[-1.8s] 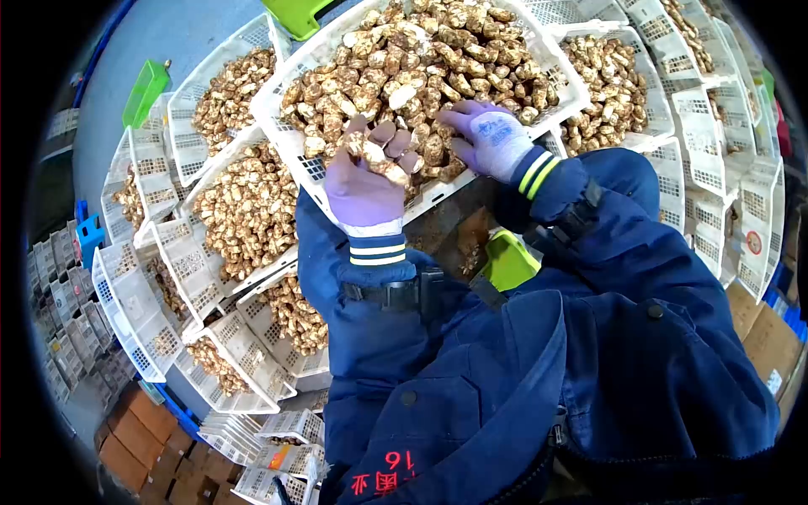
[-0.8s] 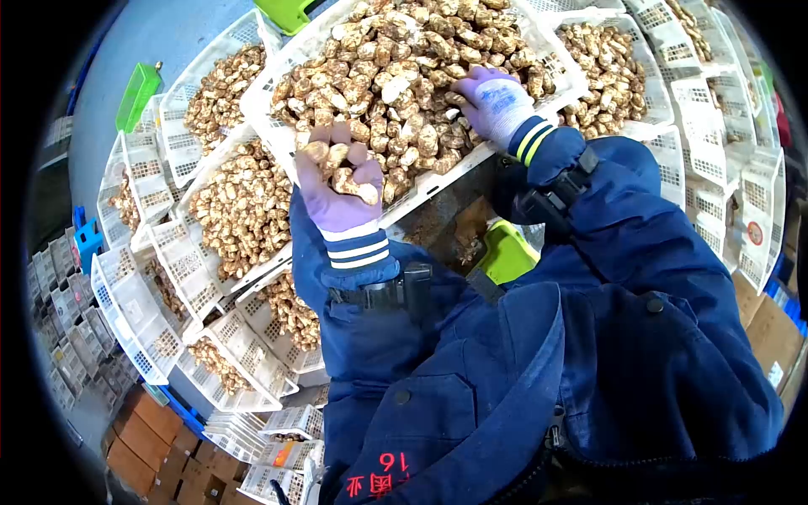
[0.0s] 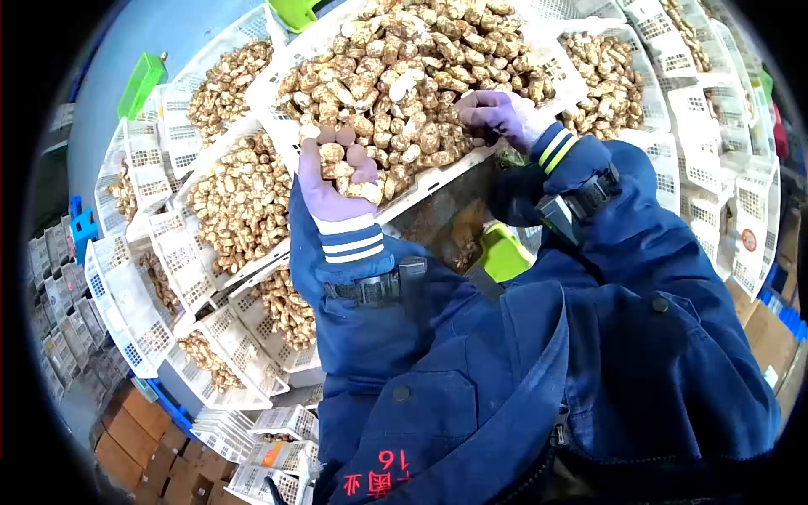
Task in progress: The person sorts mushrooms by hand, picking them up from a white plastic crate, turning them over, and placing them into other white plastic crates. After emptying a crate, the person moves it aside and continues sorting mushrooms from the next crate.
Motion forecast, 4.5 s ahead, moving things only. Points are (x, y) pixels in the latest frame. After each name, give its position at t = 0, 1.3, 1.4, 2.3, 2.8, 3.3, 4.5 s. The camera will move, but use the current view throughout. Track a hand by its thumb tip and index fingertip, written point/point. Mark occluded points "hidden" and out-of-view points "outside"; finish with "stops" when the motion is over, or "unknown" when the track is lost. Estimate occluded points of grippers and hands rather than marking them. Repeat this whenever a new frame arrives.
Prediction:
handful of brown-white mushrooms: (345, 173) (435, 180) (429, 177) (401, 151) (395, 162) (414, 168) (423, 175)
left hand: (304, 146)/(323, 129) (436, 142)/(445, 138) (429, 144)/(443, 139) (419, 132)/(409, 135) (390, 130)/(371, 121) (407, 125)/(414, 116) (422, 133)/(427, 123)
right hand: (462, 113)/(457, 114) (441, 121)/(420, 106) (450, 102)/(432, 87) (457, 90)/(464, 74) (474, 102)/(466, 95) (436, 138)/(428, 110) (438, 138)/(440, 120)

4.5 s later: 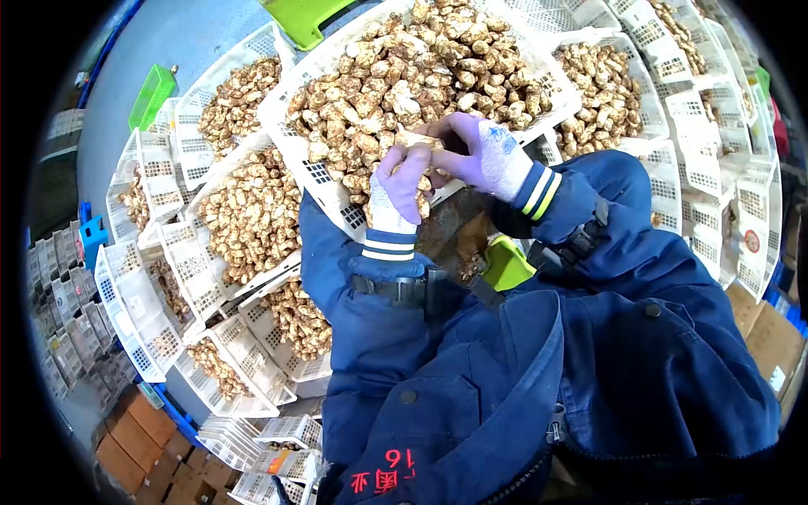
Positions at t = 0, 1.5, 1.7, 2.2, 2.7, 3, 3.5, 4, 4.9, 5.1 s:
handful of brown-white mushrooms: (424, 189) (425, 184) (421, 184) (322, 150) (446, 177) (468, 145) hidden hidden hidden hidden
left hand: (422, 150)/(427, 140) (431, 145)/(433, 130) (425, 150)/(427, 134) (297, 120)/(316, 99) (439, 131)/(445, 120) (477, 106)/(475, 87) (584, 121)/(581, 106) (444, 135)/(463, 131) (467, 143)/(470, 128) (451, 142)/(463, 148)
right hand: (437, 154)/(440, 137) (449, 137)/(444, 147) (467, 110)/(463, 111) (470, 76)/(465, 59) (467, 119)/(457, 111) (536, 191)/(531, 147) (570, 127)/(562, 101) (501, 62)/(510, 53) (492, 79)/(494, 59) (480, 57)/(494, 44)

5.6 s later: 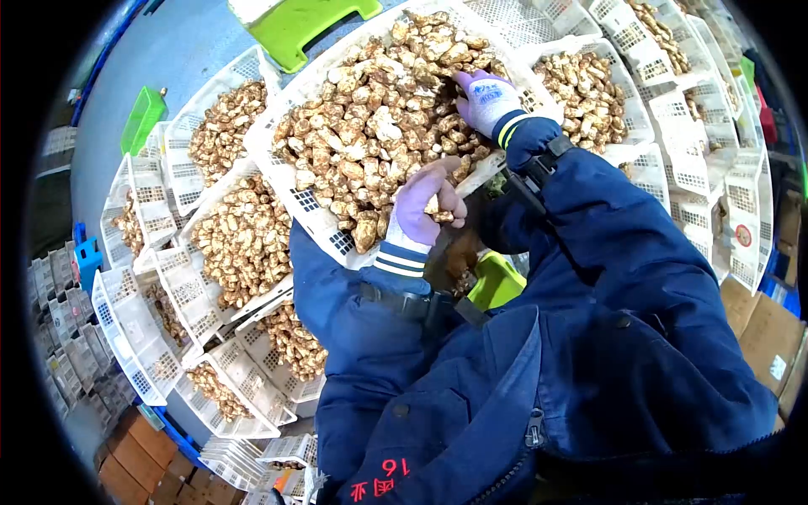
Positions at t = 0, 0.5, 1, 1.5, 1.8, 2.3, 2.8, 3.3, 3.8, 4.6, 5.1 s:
small bunch of brown-white mushrooms: (438, 208) (430, 179) (432, 170) (436, 209) (431, 200) (433, 205) (440, 205) (445, 205) (442, 211) (440, 204) (452, 203)
brown-white mushroom: hidden hidden (458, 103) (353, 149) hidden hidden hidden hidden hidden hidden hidden
brown-white mushroom: hidden hidden hidden hidden hidden (462, 98) (315, 173) hidden hidden hidden hidden
brown-white mushroom: hidden hidden hidden hidden hidden hidden hidden (447, 84) (472, 96) hidden hidden
left hand: (435, 171)/(455, 163) (435, 177)/(429, 150) (426, 169)/(421, 134) (424, 188)/(436, 168) (420, 181)/(431, 167) (425, 182)/(437, 170) (444, 198)/(446, 176) (444, 183)/(455, 175) (448, 195)/(455, 185) (428, 173)/(455, 174) (425, 169)/(447, 158)
right hand: (461, 97)/(462, 79) (456, 81)/(438, 52) (464, 81)/(453, 88) (392, 142)/(385, 109) (446, 64)/(449, 42) (482, 90)/(465, 88) (399, 102)/(393, 78) (467, 92)/(446, 73) (482, 103)/(465, 92) (480, 46)/(468, 27) (471, 186)/(460, 144)

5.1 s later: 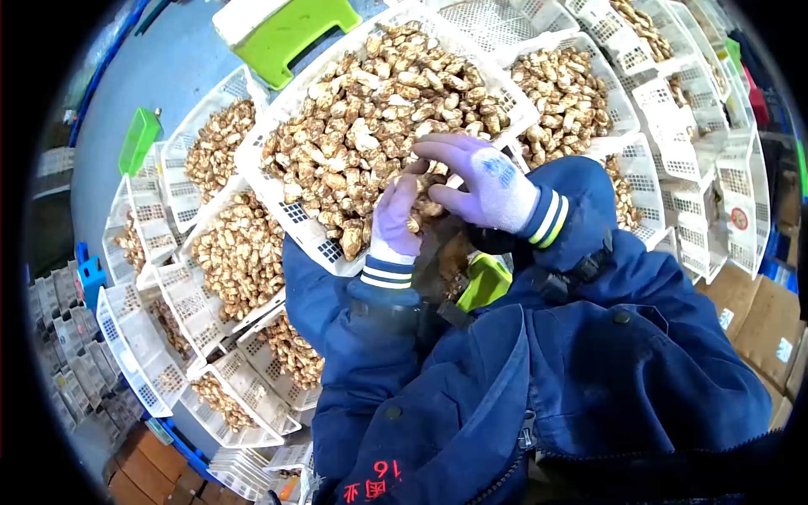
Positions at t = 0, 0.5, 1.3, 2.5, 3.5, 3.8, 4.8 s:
left hand: (395, 175)/(419, 163) (600, 161)/(593, 124) (407, 185)/(421, 175) (409, 190)/(409, 169) (426, 199)/(421, 180) (400, 192)/(413, 187) (393, 179)/(417, 172)
right hand: (437, 188)/(423, 149) (566, 219)/(556, 188) (446, 104)/(451, 95) (420, 94)/(412, 86) (447, 119)/(439, 114) (445, 124)/(438, 113) (428, 102)/(397, 73)

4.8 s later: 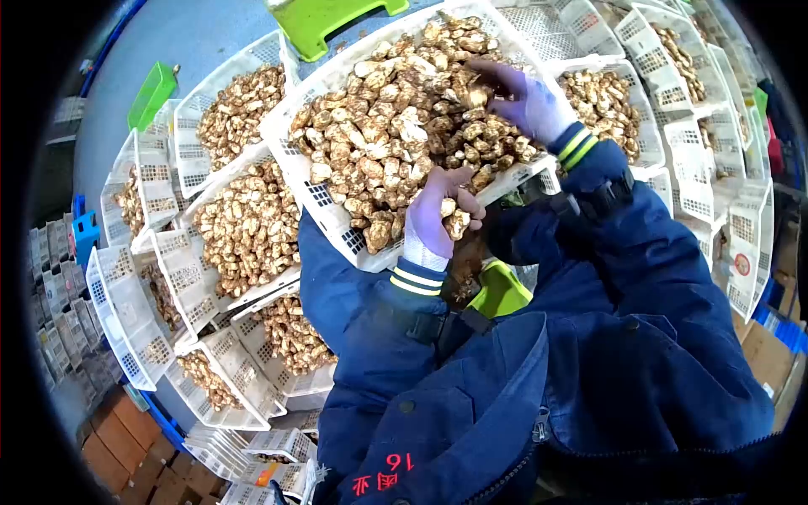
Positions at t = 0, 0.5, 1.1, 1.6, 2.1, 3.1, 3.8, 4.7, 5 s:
small bunch of brown-white mushrooms: (454, 218) (460, 225) (370, 170) (464, 232) (453, 220) (450, 221) (452, 215) (438, 204) (437, 203)
brown-white mushroom: hidden hidden (497, 122) (476, 178) (469, 190) hidden hidden hidden hidden
left hand: (448, 180)/(469, 176) (459, 191)/(467, 185) (335, 134)/(378, 127) (461, 186)/(479, 198) (453, 202)/(463, 180) (443, 179)/(456, 173) (443, 177)/(458, 176) (364, 189)/(429, 157) (365, 186)/(429, 156)
right hand: (493, 106)/(467, 69) (478, 97)/(468, 72) (515, 128)/(482, 100) (496, 203)/(453, 182) (494, 101)/(496, 78) (474, 86)/(465, 66) (463, 64)/(442, 41) (514, 154)/(496, 144) (526, 162)/(501, 145)

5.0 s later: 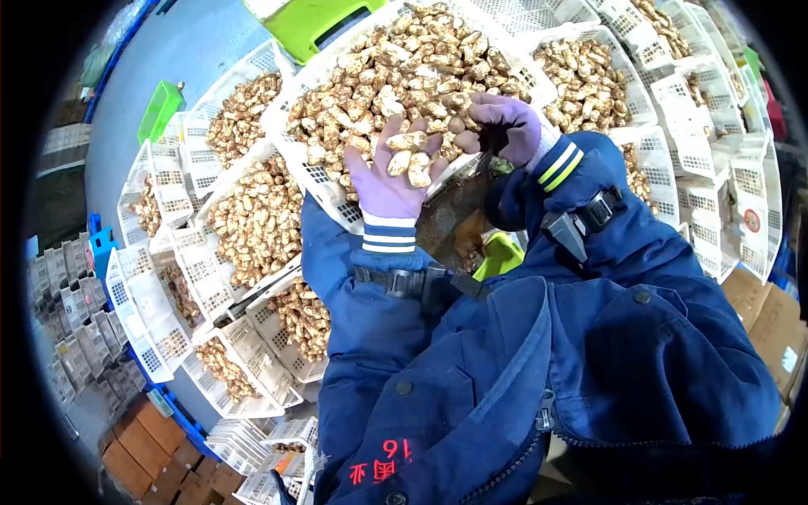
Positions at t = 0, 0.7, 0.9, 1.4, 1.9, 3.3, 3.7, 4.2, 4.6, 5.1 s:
brown-white mushroom: (460, 101) (580, 119) (679, 173) hidden hidden hidden hidden hidden hidden hidden
pale mushroom: hidden hidden hidden (335, 117) (301, 157) hidden hidden hidden hidden hidden
brown-white mushroom: hidden hidden hidden hidden hidden (357, 132) (344, 111) hidden hidden hidden
left hand: (342, 147)/(398, 119) (421, 132)/(428, 123) (323, 151)/(322, 142) (354, 120)/(339, 112) (288, 161)/(287, 141) (358, 106)/(354, 105) (347, 94)/(339, 80) (425, 109)/(424, 86) (356, 73)/(350, 74) (363, 101)/(375, 104)
right hand: (479, 106)/(459, 98) (602, 128)/(587, 105) (680, 185)/(683, 163) (474, 78)/(456, 59) (437, 148)/(426, 144) (440, 142)/(433, 137) stops

